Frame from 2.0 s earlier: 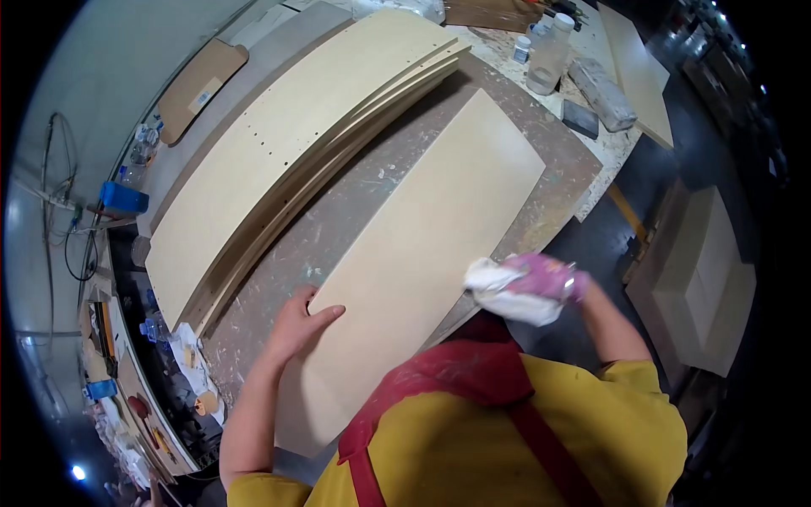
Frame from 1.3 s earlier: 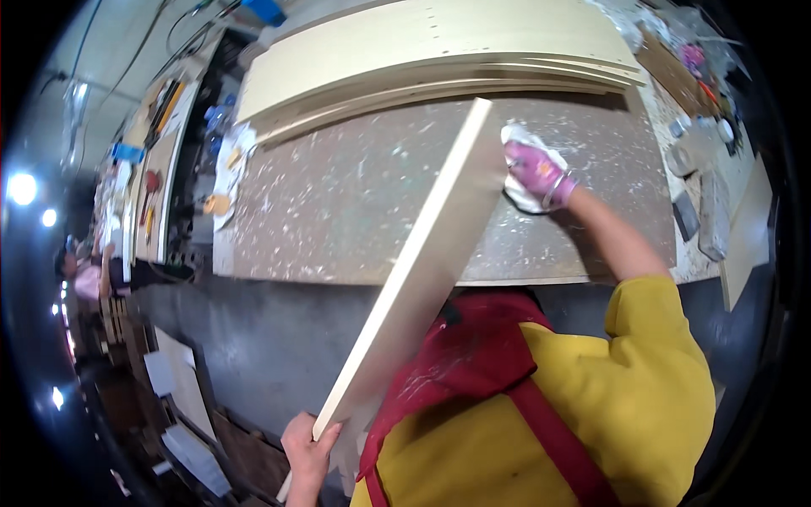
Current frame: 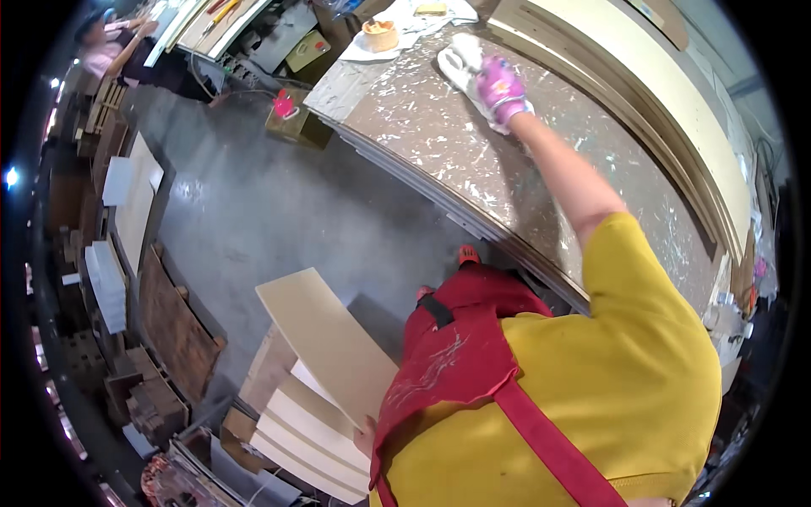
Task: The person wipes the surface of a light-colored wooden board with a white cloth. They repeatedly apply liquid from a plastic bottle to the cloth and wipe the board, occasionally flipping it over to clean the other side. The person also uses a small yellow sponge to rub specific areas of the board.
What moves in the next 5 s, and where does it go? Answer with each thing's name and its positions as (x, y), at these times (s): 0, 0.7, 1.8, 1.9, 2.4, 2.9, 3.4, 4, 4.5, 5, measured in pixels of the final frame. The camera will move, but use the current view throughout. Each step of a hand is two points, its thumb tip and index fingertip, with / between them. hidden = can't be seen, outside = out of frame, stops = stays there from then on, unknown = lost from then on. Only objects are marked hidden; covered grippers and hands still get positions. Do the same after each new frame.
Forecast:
light wooden board: (348, 361) (336, 353) (590, 319) (614, 309) (571, 162) (604, 247) (589, 228) (593, 235) stops
light wooden board: (672, 95) (672, 95) (672, 95) (672, 95) (672, 95) (672, 95) (672, 95) (653, 95) (660, 119) (641, 225)
white cloth: (474, 76) (510, 232) (605, 387) (626, 364) (632, 277) (642, 376) (667, 336) (683, 257) (680, 219) (648, 327)
left hand: (366, 418)/(367, 422) (344, 399)/(340, 399) (506, 412)/(501, 402) (602, 365)/(613, 353) (640, 263)/(637, 256) (587, 277)/(606, 270) (572, 283)/(597, 264) outside (479, 8)/(466, 10) (421, 89)/(421, 79)
right hand: (463, 69)/(467, 51) (531, 257)/(519, 239) (621, 390)/(617, 371) (641, 366)/(652, 322) (656, 271)/(647, 262) (656, 375)/(650, 352) (693, 335)/(688, 311) (712, 247)/(699, 233) (714, 204)/(706, 190) (679, 308)/(671, 299)

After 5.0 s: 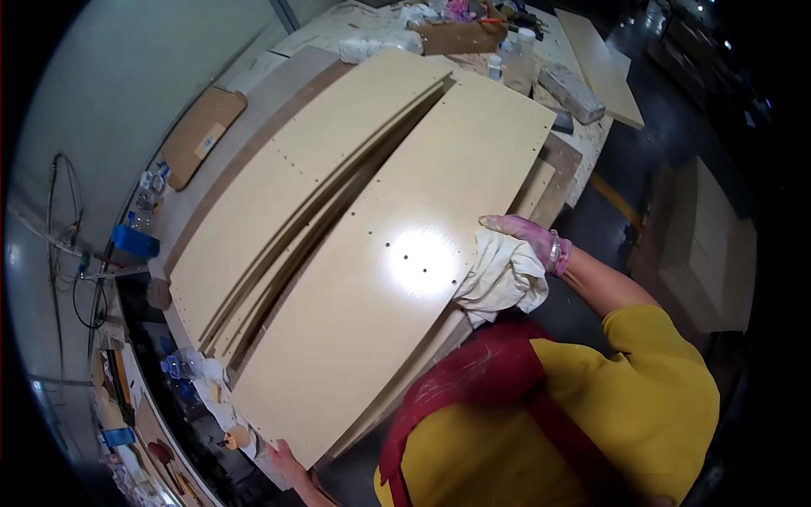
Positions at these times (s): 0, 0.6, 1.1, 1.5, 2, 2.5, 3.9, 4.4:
light wooden board: (399, 253) (418, 278) (422, 277) (423, 279) (424, 290) (406, 282) (482, 214) (478, 228)
white cloth: (502, 275) (522, 251) (554, 156) (541, 138) (490, 130) (514, 150) (516, 145) (599, 186)
left hand: (278, 440)/(271, 429) (293, 435)/(298, 432) (294, 433)/(292, 434) (296, 437)/(292, 440) (295, 440)/(295, 442) (278, 432)/(262, 436) (473, 172)/(452, 153) (476, 167)/(466, 148)
right hand: (488, 221)/(475, 235) (493, 273)/(478, 236) (540, 145)/(540, 140) (506, 130)/(503, 131) (477, 132)/(474, 129) (509, 141)/(507, 120) (500, 145)/(500, 137) (620, 165)/(599, 155)

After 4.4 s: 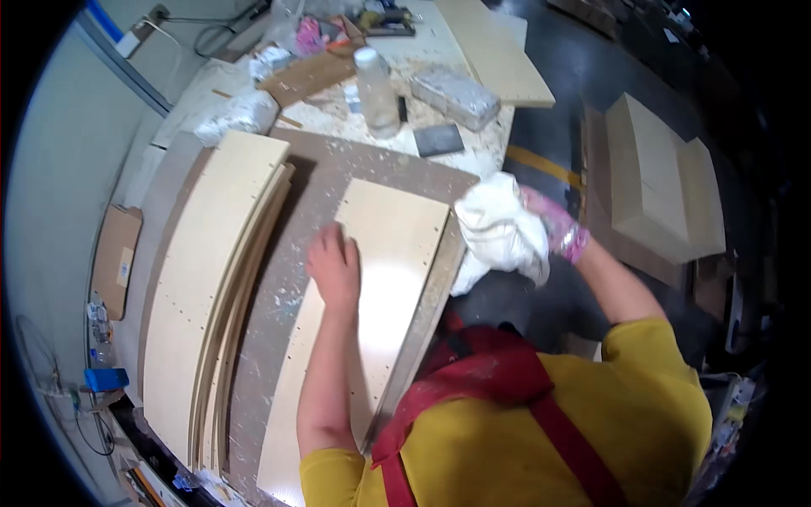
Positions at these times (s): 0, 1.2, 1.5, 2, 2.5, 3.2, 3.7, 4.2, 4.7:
light wooden board: (365, 323) (352, 356) stops
white cloth: (498, 231) (404, 3) (331, 100) (447, 94) (440, 201) (449, 226) (454, 223) (449, 227) (494, 176)
clear plastic bottle: (378, 96) (378, 96) (382, 108) (392, 135) (347, 198) (349, 196) (361, 210) (390, 229) (370, 91)
left hand: (351, 244)/(335, 225) (353, 138)/(336, 125) (377, 135)/(370, 131) (366, 153)/(370, 111) (299, 207)/(331, 166) (310, 203)/(341, 169) (313, 214)/(345, 184) (350, 235)/(375, 202) (387, 107)/(364, 90)
right hand: (520, 196)/(491, 187) (402, 27)/(398, 16) (354, 105)/(339, 70) (460, 112)/(444, 107) (456, 182)/(432, 179) (465, 200)/(433, 202) (479, 192)/(444, 196) (470, 197)/(437, 201) (530, 163)/(498, 153)

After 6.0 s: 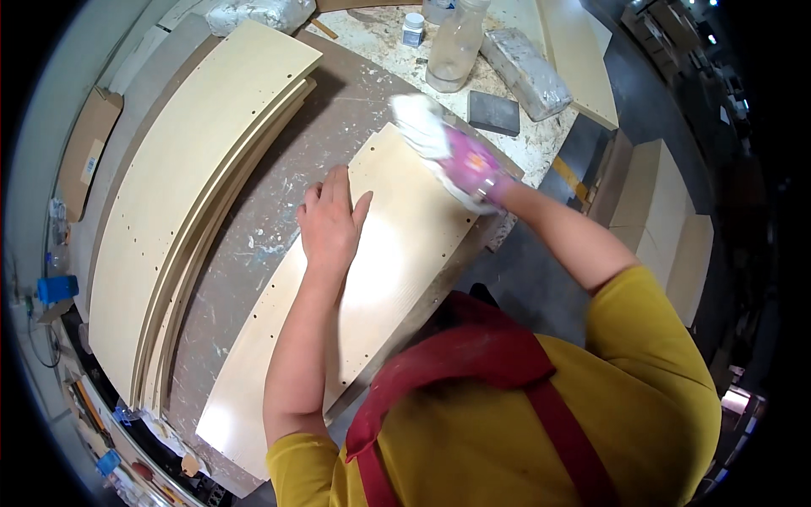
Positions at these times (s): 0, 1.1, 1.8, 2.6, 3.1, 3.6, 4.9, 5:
light wooden board: (355, 285) (352, 301) (339, 279) (300, 360) (269, 398) (264, 421) (258, 405) (262, 403)
white cloth: (431, 139) (464, 162) (331, 320) (366, 284) (287, 422) (224, 408) (210, 438) (204, 377)
left hand: (366, 198)/(341, 170) (355, 188)/(342, 159) (246, 355)/(226, 336) (221, 390)/(204, 375) (218, 411)/(198, 394) (216, 432)/(207, 424) (299, 439)/(288, 424) (302, 439)/(286, 423)
right hand: (422, 147)/(423, 124) (445, 190)/(458, 177) (344, 337)/(335, 321) (380, 315)/(369, 288) (316, 432)/(297, 427) (237, 416)/(227, 405) (211, 438)/(207, 432) (219, 384)/(216, 375)

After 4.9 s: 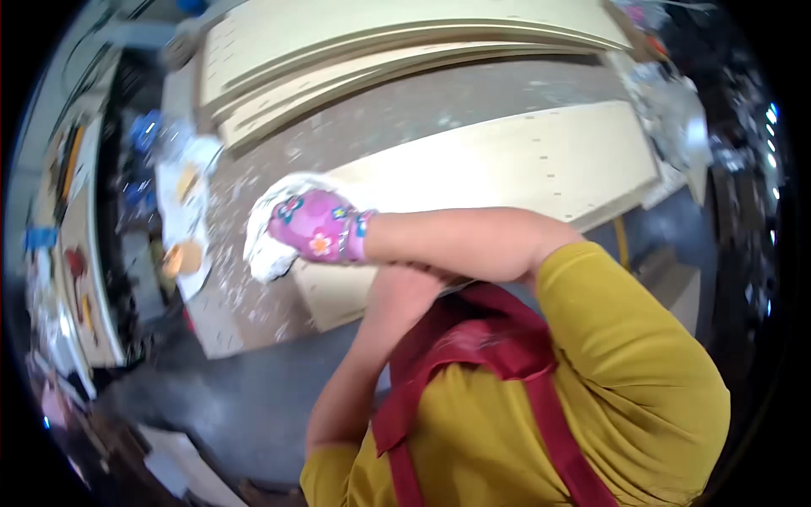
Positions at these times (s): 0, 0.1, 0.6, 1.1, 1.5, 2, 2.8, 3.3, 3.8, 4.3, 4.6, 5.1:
light wooden board: (488, 184) (485, 188) (508, 191) (520, 181) (523, 176) (497, 192) (475, 155) (500, 194) (489, 195) (458, 199) stops
white cloth: (285, 222) (367, 141) (464, 129) (494, 131) (629, 110) (630, 117) (657, 106) (655, 149) (582, 152) (434, 229) (348, 277) (350, 281)
left hand: (446, 277)/(454, 247) (444, 281)/(453, 244) (421, 290)/(437, 250) (411, 292)/(417, 259) (413, 294)/(409, 259) (249, 226)/(260, 242) (153, 290)/(194, 281) (278, 333)/(265, 309) (308, 201)/(290, 177) (320, 191)/(305, 171) stops
right hand: (294, 219)/(286, 212) (387, 158)/(380, 151) (479, 140)/(469, 131) (503, 154)/(494, 149) (629, 112)/(630, 112) (627, 110)/(623, 111) (674, 118)/(664, 111) (664, 165)/(659, 158) (609, 172)/(601, 155) (462, 248)/(448, 230) (399, 297)/(381, 281) (401, 306)/(380, 285)

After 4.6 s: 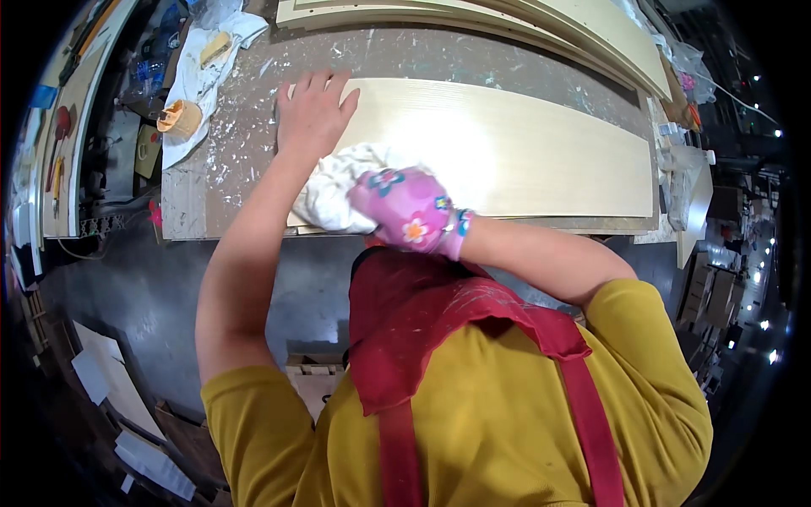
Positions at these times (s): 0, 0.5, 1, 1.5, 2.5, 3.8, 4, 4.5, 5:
light wooden board: (475, 150) (475, 154) (479, 160) (470, 158) (467, 157) (479, 161) (490, 165) (525, 168) (584, 180)
white cloth: (345, 188) (344, 194) (403, 169) (366, 206) (515, 194) (424, 208) (455, 207) (581, 246) (553, 243)
left hand: (351, 95)/(342, 72) (351, 98)/(344, 73) (360, 96)/(365, 73) (361, 96)/(366, 74) (359, 107)/(369, 78) (434, 109)/(446, 79) (439, 113)/(449, 86) (455, 123)/(475, 95) (568, 187)/(551, 203)
right hand: (389, 225)/(378, 202) (387, 237)/(374, 208) (410, 215)/(410, 194) (387, 237)/(380, 228) (531, 231)/(522, 208) (445, 233)/(435, 194) (468, 230)/(469, 216) (612, 240)/(591, 216) (592, 244)/(587, 213)

